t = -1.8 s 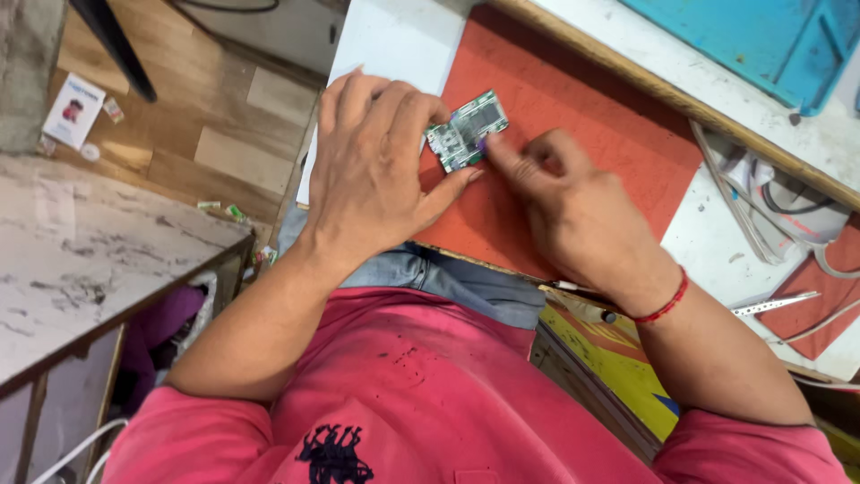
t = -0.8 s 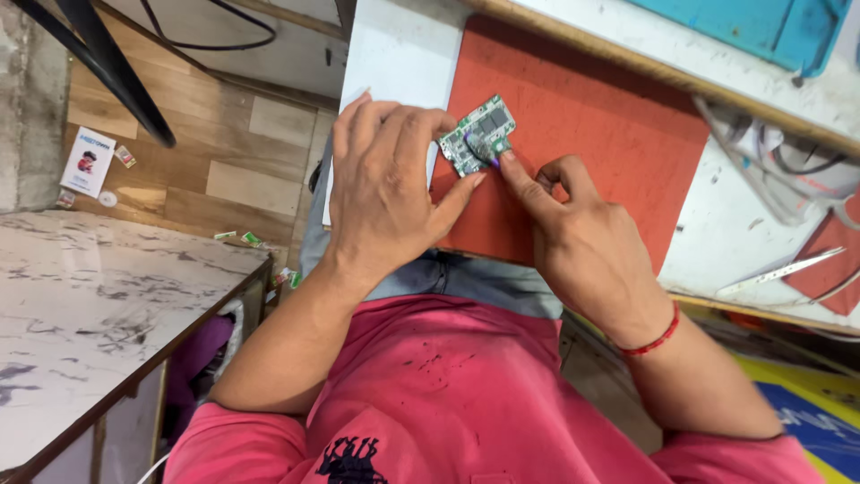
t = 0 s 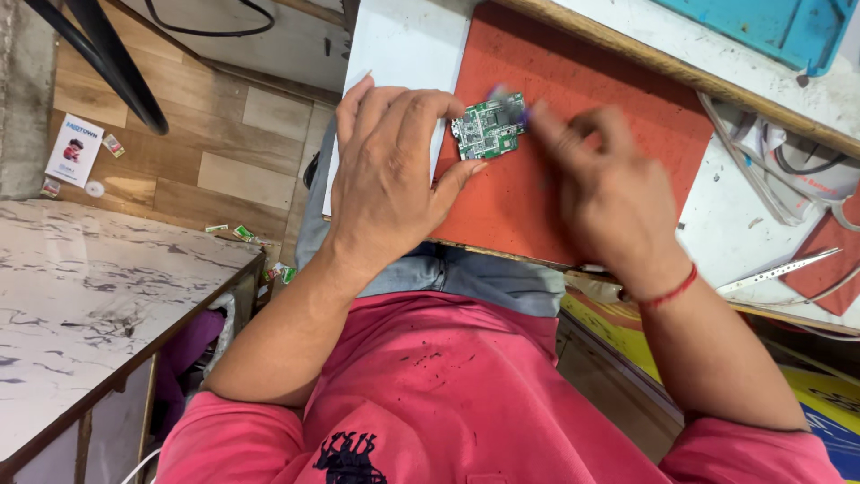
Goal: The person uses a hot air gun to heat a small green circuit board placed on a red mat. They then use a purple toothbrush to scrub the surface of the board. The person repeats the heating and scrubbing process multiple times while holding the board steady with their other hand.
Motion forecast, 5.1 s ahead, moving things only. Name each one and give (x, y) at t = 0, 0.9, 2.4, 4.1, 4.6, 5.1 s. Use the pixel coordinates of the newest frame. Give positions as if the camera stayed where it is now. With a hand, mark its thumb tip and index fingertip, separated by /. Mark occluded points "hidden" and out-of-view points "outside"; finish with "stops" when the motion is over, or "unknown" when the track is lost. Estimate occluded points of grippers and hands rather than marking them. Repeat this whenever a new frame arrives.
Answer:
small green circuit board: (489, 126) (508, 124) (505, 141) (511, 146) stops
purple toothbrush: (527, 117) (511, 155) (540, 129) (642, 117) stops
black hot air gun with hose: hidden hidden hidden outside (526, 127) (353, 163)
left hand: (480, 163)/(457, 107) (497, 158)/(471, 110) (482, 169)/(475, 116) outside (550, 256)/(508, 175) (405, 121)/(414, 116)
right hand: (570, 166)/(535, 117) (568, 209)/(537, 140) (598, 159)/(563, 114) (575, 155)/(618, 104) (524, 155)/(580, 92) (599, 108)/(590, 99)

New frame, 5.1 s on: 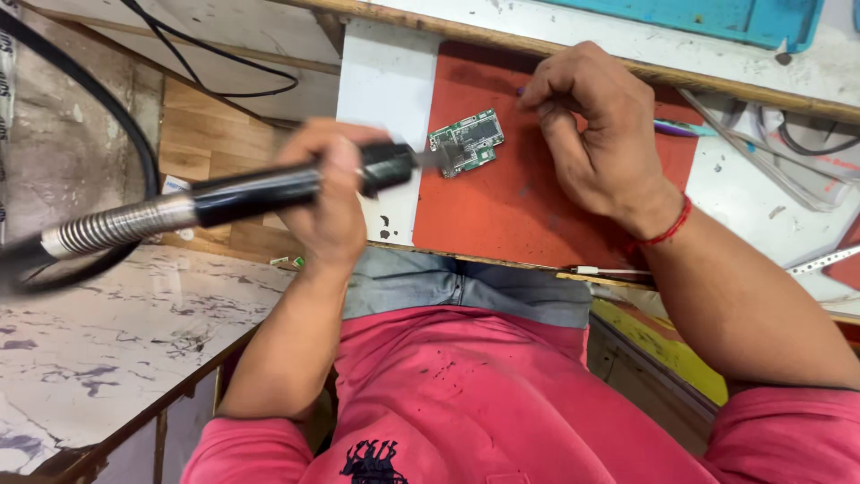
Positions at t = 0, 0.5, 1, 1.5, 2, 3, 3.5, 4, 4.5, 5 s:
black hot air gun with hose: (296, 186) (298, 183) (320, 180) (330, 180) (314, 175) (301, 170) (314, 173) (319, 177) (327, 186) (317, 171)
left hand: (337, 141)/(357, 134) (341, 153)/(352, 144) (370, 145)/(373, 139) (380, 142)/(378, 130) (356, 134)/(364, 116) (357, 139)/(365, 138) (366, 139)/(368, 131) (365, 141)/(371, 136) (369, 140)/(372, 132) (368, 133)/(367, 122)
right hand: (551, 100)/(538, 92) (528, 150)/(491, 98) (509, 159)/(496, 107) (508, 149)/(498, 100) (504, 143)/(496, 102) (503, 141)/(488, 106) (502, 146)/(488, 108) (503, 145)/(487, 107) (505, 147)/(489, 108) (506, 134)/(497, 104)

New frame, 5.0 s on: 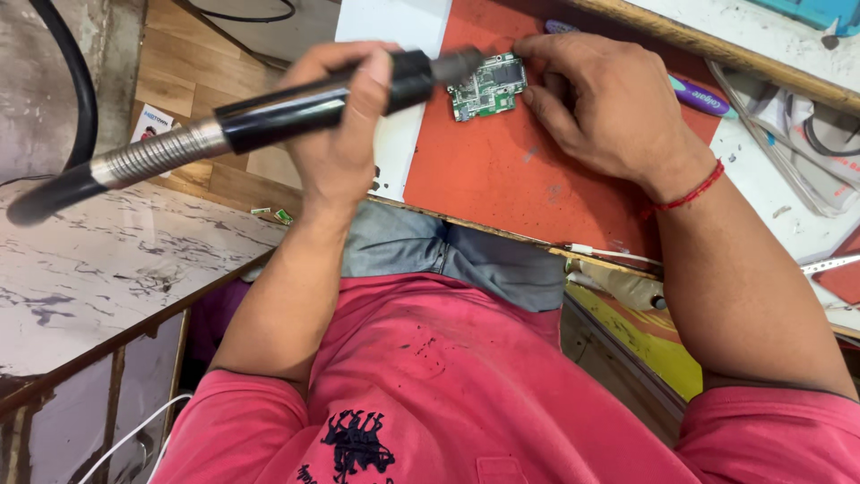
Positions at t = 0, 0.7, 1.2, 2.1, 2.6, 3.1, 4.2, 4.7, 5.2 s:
small green circuit board: (486, 86) (474, 96) (474, 99) (473, 97) (472, 88) (480, 89) (483, 83) (487, 87) (490, 91)
black hot air gun with hose: (320, 105) (309, 106) (312, 119) (312, 114) (331, 127) (320, 124) (335, 134) (326, 117) (316, 116)
left hand: (382, 67)/(381, 56) (376, 73)/(378, 66) (377, 81)/(378, 72) (380, 85)/(379, 74) (387, 90)/(385, 78) (372, 77)/(369, 65) (390, 94)/(389, 78) (380, 84)/(379, 70) (367, 80)/(371, 71)
right hand: (530, 93)/(525, 57) (517, 104)/(512, 57) (515, 105)/(508, 60) (517, 101)/(508, 62) (518, 105)/(508, 63) (521, 99)/(514, 52) (522, 101)/(518, 55) (527, 103)/(524, 58) (534, 105)/(530, 59)

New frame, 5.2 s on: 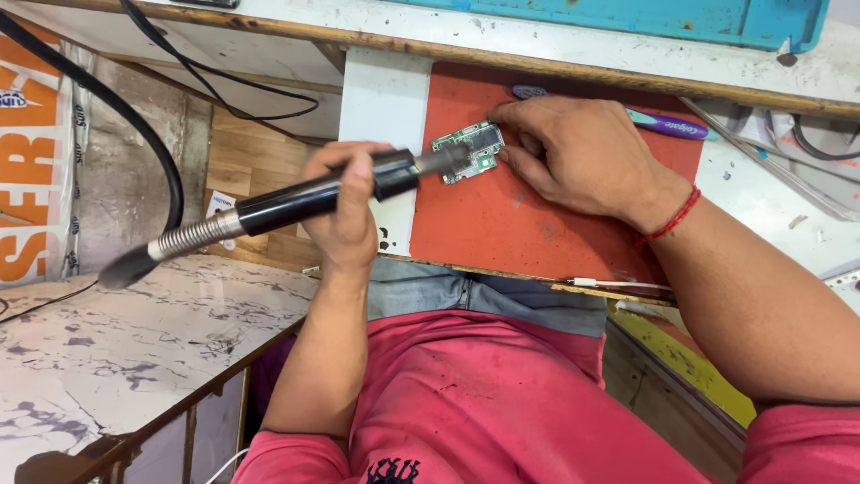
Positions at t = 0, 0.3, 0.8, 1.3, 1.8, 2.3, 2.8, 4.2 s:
black hot air gun with hose: (322, 195) (310, 192) (310, 191) (314, 188) (321, 188) (329, 193) (338, 198) (338, 204)
left hand: (359, 161)/(365, 151) (345, 160)/(351, 152) (343, 156)/(350, 148) (356, 159)/(357, 154) (369, 158)/(366, 151) (378, 160)/(376, 146) (374, 161)/(372, 153) (374, 166)/(373, 155)

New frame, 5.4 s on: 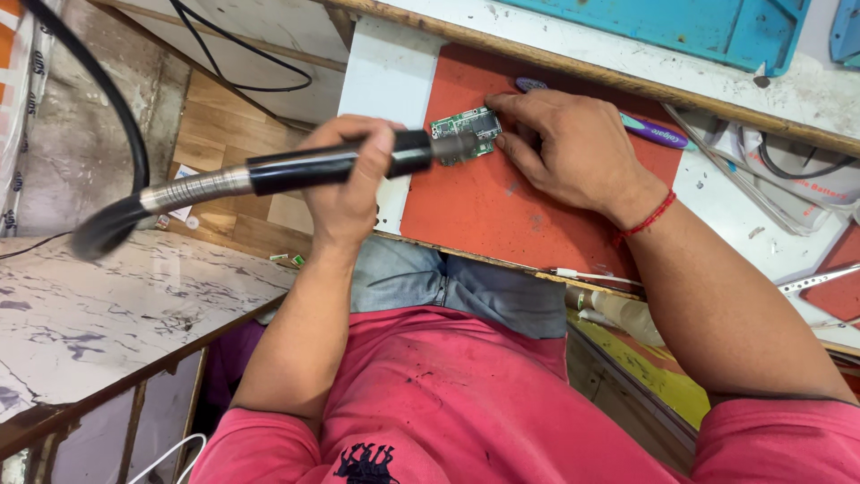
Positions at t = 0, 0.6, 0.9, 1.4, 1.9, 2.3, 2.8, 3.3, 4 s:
left hand: (378, 131)/(378, 129) (379, 134)/(380, 132) (384, 127)/(387, 128) (367, 124)/(366, 118) (371, 133)/(367, 126) (380, 133)/(378, 124) (369, 128)/(365, 115) (377, 132)/(376, 122) (374, 132)/(371, 123)

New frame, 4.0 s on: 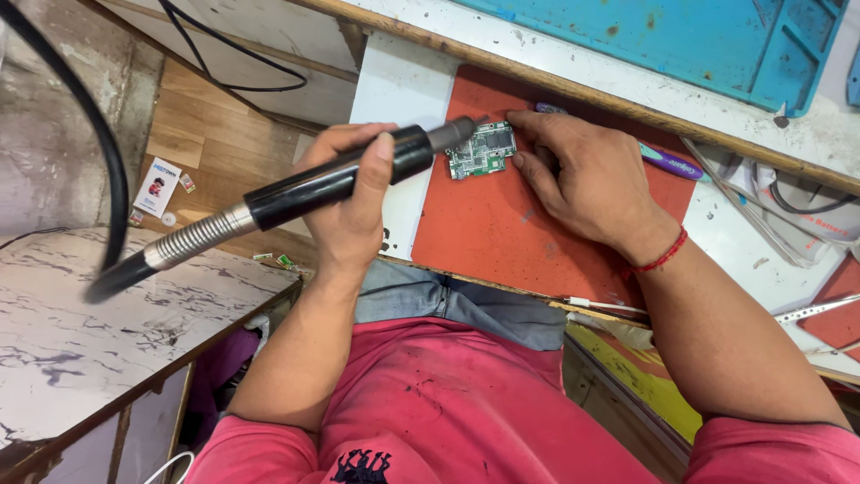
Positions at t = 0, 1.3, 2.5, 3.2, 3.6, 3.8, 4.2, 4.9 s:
black hot air gun with hose: (336, 181) (348, 188) (343, 185) (344, 182) (348, 188) (346, 186) (355, 183) (345, 179)

